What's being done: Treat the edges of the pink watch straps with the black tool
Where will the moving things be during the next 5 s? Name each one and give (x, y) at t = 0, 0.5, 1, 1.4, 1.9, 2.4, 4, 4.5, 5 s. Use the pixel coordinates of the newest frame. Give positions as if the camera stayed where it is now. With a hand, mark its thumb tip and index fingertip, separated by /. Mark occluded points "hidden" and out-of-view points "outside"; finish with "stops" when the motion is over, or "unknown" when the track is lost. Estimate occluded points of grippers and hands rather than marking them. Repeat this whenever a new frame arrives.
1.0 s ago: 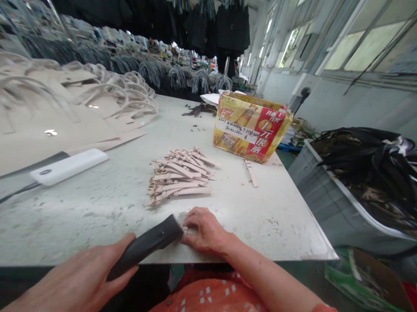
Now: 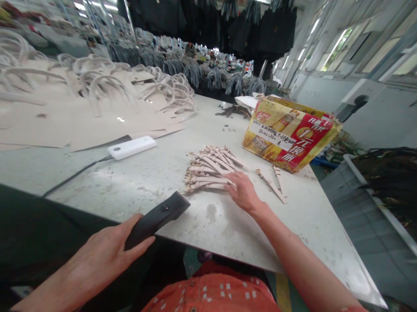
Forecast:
black handheld trimmer tool: (162, 217) (157, 223) (154, 227) (161, 229) (162, 228) (167, 226) (192, 218) (183, 222) (179, 213)
pink strap with buckle: (210, 185) (203, 183) (211, 200) (211, 214) (204, 216) (204, 217) (219, 218) (215, 218) (209, 215)
right hand: (222, 184)/(220, 178) (208, 186)/(200, 182) (222, 202)/(208, 200) (214, 223)/(209, 219) (198, 219)/(197, 220) (200, 220)/(194, 216) (213, 224)/(208, 222) stops

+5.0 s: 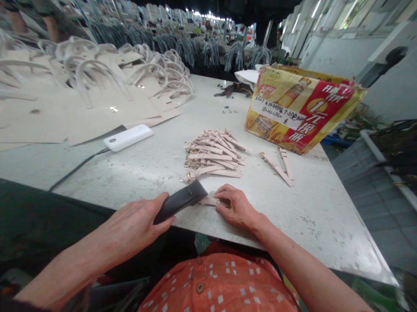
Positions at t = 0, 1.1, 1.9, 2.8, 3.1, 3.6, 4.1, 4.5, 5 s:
black handheld trimmer tool: (180, 201) (194, 201) (170, 217) (175, 212) (175, 210) (170, 210) (178, 206) (179, 208) (195, 198)
left hand: (172, 216)/(169, 216) (181, 216)/(179, 215) (162, 235)/(160, 233) (164, 229)/(165, 223) (167, 225)/(167, 216) (162, 227)/(161, 215) (171, 220)/(165, 221) (170, 226)/(167, 224) (184, 211)/(182, 207)
right hand: (216, 208)/(210, 206) (214, 203)/(212, 205) (210, 208)/(209, 211) (205, 203)/(208, 205) (216, 207)/(202, 195) (217, 209)/(202, 198) (216, 208)/(205, 198) (218, 209)/(214, 206) (218, 210)/(215, 207)

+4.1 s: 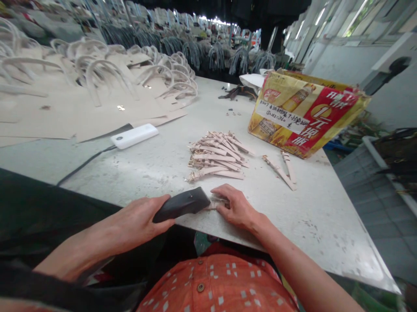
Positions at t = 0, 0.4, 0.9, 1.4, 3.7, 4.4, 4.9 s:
black handheld trimmer tool: (182, 205) (182, 206) (199, 197) (184, 204) (162, 205) (164, 211) (181, 213)
pink strap with buckle: (216, 205) (217, 205) (217, 206) (218, 206) (298, 175) stops
pink strap with buckle: (206, 172) (206, 172) (206, 172) (206, 172) (206, 172) (213, 198) (210, 204)
left hand: (174, 218)/(168, 219) (174, 223)/(170, 222) (188, 210)/(185, 206) (174, 221)/(169, 222) (156, 217)/(149, 217) (158, 228)/(154, 226) (167, 241)/(167, 226)
right hand: (218, 208)/(207, 197) (220, 209)/(217, 206) (220, 210)/(217, 207) (220, 213)/(217, 206) (239, 164)/(237, 159) (217, 202)/(208, 199) (211, 203)/(205, 204)

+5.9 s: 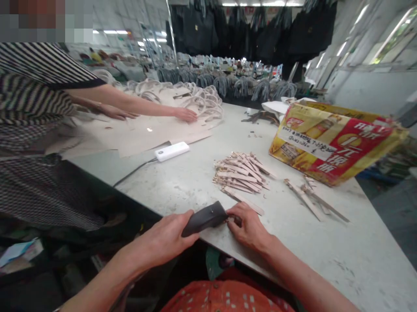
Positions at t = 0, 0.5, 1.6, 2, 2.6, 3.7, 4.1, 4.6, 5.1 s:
black handheld trimmer tool: (204, 219) (204, 218) (201, 216) (219, 217) (214, 219) (207, 205) (200, 223) stops
pink strap with buckle: (231, 218) (232, 220) (235, 220) (244, 220) (241, 220) (232, 213) (234, 227) (233, 226) (231, 224)
left hand: (197, 235)/(194, 232) (195, 232)/(191, 232) (192, 229)/(189, 228) (206, 228)/(205, 225) (201, 232)/(200, 230) (200, 219)/(193, 218) (192, 238)/(187, 235) (192, 239)/(190, 234) (191, 236)/(190, 227)
right hand: (229, 223)/(221, 221) (234, 225)/(227, 223) (237, 227)/(230, 205) (237, 225)/(232, 202) (236, 225)/(231, 204) (239, 220)/(232, 218) (240, 228)/(238, 234) (229, 227)/(229, 229) (232, 223)/(231, 228)

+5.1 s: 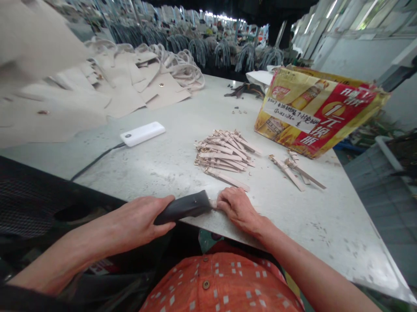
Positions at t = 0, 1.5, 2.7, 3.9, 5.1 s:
black handheld trimmer tool: (183, 207) (188, 200) (188, 200) (184, 199) (178, 205)
pink strap with buckle: (216, 205) (219, 206) (222, 205) (222, 198) (289, 171)
pink strap with buckle: (226, 179) (226, 179) (226, 179) (226, 179) (217, 193)
left hand: (173, 223)/(173, 214) (179, 216)/(175, 214) (180, 216)/(176, 214) (178, 212)/(175, 214) (174, 219)/(166, 220)
right hand: (217, 203)/(216, 209) (225, 206)/(219, 201) (220, 211)/(217, 205) (218, 202)/(217, 201) (220, 198)/(215, 197)

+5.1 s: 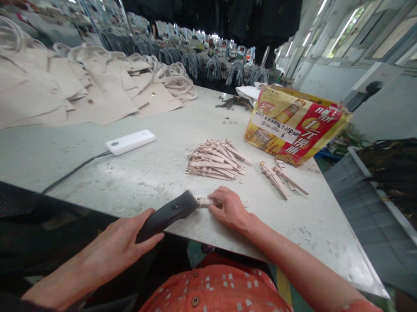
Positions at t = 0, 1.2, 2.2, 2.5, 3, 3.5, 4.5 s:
black handheld trimmer tool: (167, 216) (187, 222) (194, 218) (196, 217) (194, 216) (176, 225) (180, 227)
pink strap with buckle: (208, 202) (220, 217) (229, 218) (229, 218) (225, 215) (219, 219) (220, 219)
left hand: (163, 232)/(154, 233) (177, 239)/(173, 239) unknown
right hand: (211, 207)/(206, 206) (210, 223)/(211, 221) (225, 224)/(221, 221) (226, 223)/(223, 220) (226, 218)/(222, 217) (219, 222)/(219, 228) (219, 208)/(216, 211)

